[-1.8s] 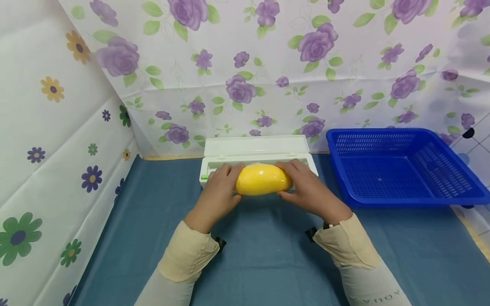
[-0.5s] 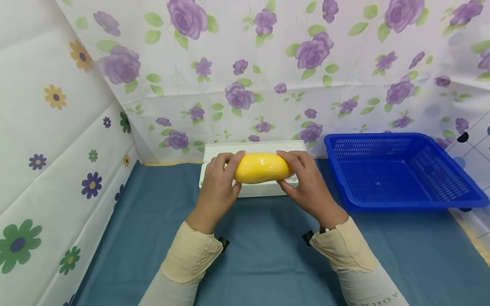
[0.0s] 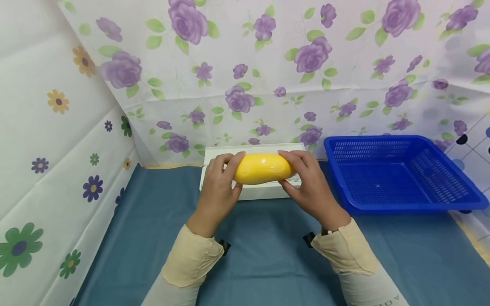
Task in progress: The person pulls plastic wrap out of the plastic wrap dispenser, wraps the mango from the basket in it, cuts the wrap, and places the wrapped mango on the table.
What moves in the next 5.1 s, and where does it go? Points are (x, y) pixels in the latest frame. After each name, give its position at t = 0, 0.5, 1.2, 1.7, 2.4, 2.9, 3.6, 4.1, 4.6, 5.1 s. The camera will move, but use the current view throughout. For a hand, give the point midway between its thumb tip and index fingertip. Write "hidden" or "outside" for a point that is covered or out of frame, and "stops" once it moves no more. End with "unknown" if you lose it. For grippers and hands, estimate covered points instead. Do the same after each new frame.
yellow mango: (263, 168) (263, 168) (264, 169) (265, 168) (267, 168) (267, 170) (269, 184) (270, 200) (268, 218) (267, 224)
clear plastic wrap sheet: (263, 167) (263, 167) (264, 168) (265, 167) (267, 168) (267, 168) (268, 178) (268, 190) (265, 200) (264, 203)
left hand: (239, 167) (239, 167) (239, 167) (238, 166) (239, 167) (238, 168) (240, 185) (241, 201) (242, 221) (243, 227)
right hand: (275, 167) (277, 167) (279, 168) (282, 167) (284, 167) (285, 167) (286, 184) (284, 201) (281, 216) (277, 222)

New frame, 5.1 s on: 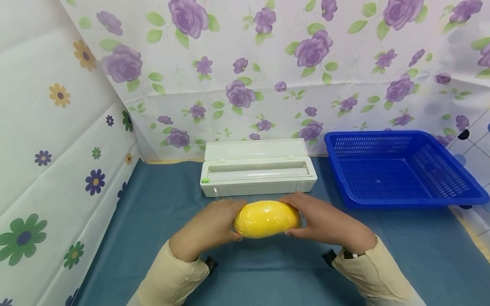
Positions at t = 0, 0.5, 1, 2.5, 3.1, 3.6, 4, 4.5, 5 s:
yellow mango: (266, 218) (264, 220) (264, 217) (266, 209) (263, 207) (264, 203) (263, 200) (260, 197) (263, 189)
clear plastic wrap sheet: (263, 198) (263, 197) (262, 196) (264, 197) (262, 196) (262, 194) (262, 193) (259, 191) (263, 185)
left hand: (242, 221) (241, 223) (242, 223) (256, 209) (255, 205) (254, 202) (252, 200) (250, 197) (252, 190)
right hand: (277, 217) (275, 217) (275, 215) (271, 205) (264, 205) (265, 200) (265, 200) (259, 198) (257, 202)

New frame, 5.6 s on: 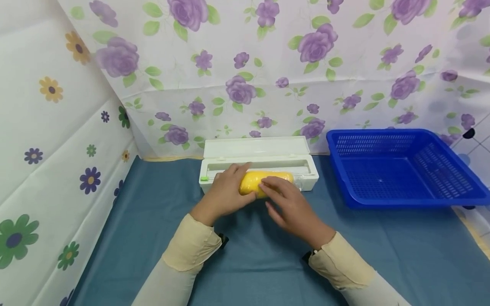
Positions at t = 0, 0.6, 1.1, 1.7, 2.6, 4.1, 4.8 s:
yellow mango: (264, 183) (262, 177) (260, 174) (260, 170) (260, 169) (261, 159) (262, 156)
clear plastic wrap sheet: (264, 180) (262, 176) (260, 173) (260, 170) (260, 169) (261, 161) (262, 160)
left hand: (252, 177) (255, 180) (250, 175) (249, 170) (242, 168) (241, 158) (240, 156)
right hand: (259, 195) (258, 182) (263, 175) (265, 173) (271, 170) (273, 159) (274, 157)

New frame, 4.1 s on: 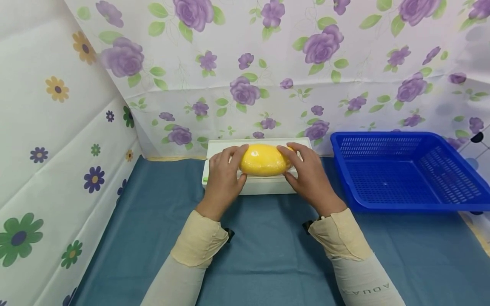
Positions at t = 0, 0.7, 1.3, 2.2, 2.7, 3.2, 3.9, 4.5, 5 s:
right hand: (276, 161) (278, 159) (279, 157) (282, 156) (284, 155) (285, 155) (288, 156) stops

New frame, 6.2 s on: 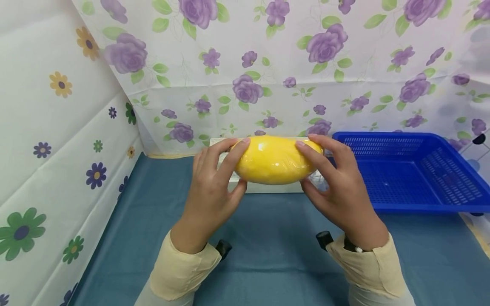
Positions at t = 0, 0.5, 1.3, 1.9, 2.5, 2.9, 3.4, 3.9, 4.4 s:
yellow mango: (275, 160) (276, 175) (273, 204) (268, 219) (266, 227) (265, 229) (266, 226) (266, 217) (266, 211)
clear plastic wrap sheet: (275, 162) (276, 175) (271, 196) (267, 201) (266, 205) (266, 204) (265, 201) stops
left hand: (243, 159) (246, 175) (248, 204) (250, 217) (250, 224) (250, 222) (258, 224) (260, 216) (257, 210)
right hand: (297, 163) (296, 179) (291, 203) (275, 223) (271, 229) (267, 229) (266, 224) (267, 217) (267, 210)

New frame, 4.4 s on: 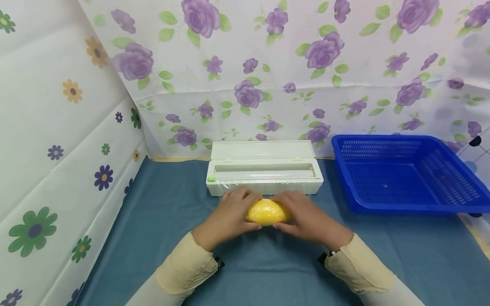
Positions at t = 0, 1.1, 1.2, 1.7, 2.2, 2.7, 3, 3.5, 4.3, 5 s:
yellow mango: (267, 212) (266, 200) (266, 199) (264, 196) (264, 197) (263, 198) (263, 201) (261, 202) (259, 202) (259, 207)
clear plastic wrap sheet: (266, 199) (266, 193) (266, 192) (264, 191) (264, 192) (262, 193) (257, 196) (253, 198) (247, 200) (235, 204)
left hand: (258, 211) (256, 196) (256, 195) (254, 194) (254, 196) (251, 192) (242, 185) (225, 176) (220, 177) (220, 179)
right hand: (268, 211) (267, 195) stops

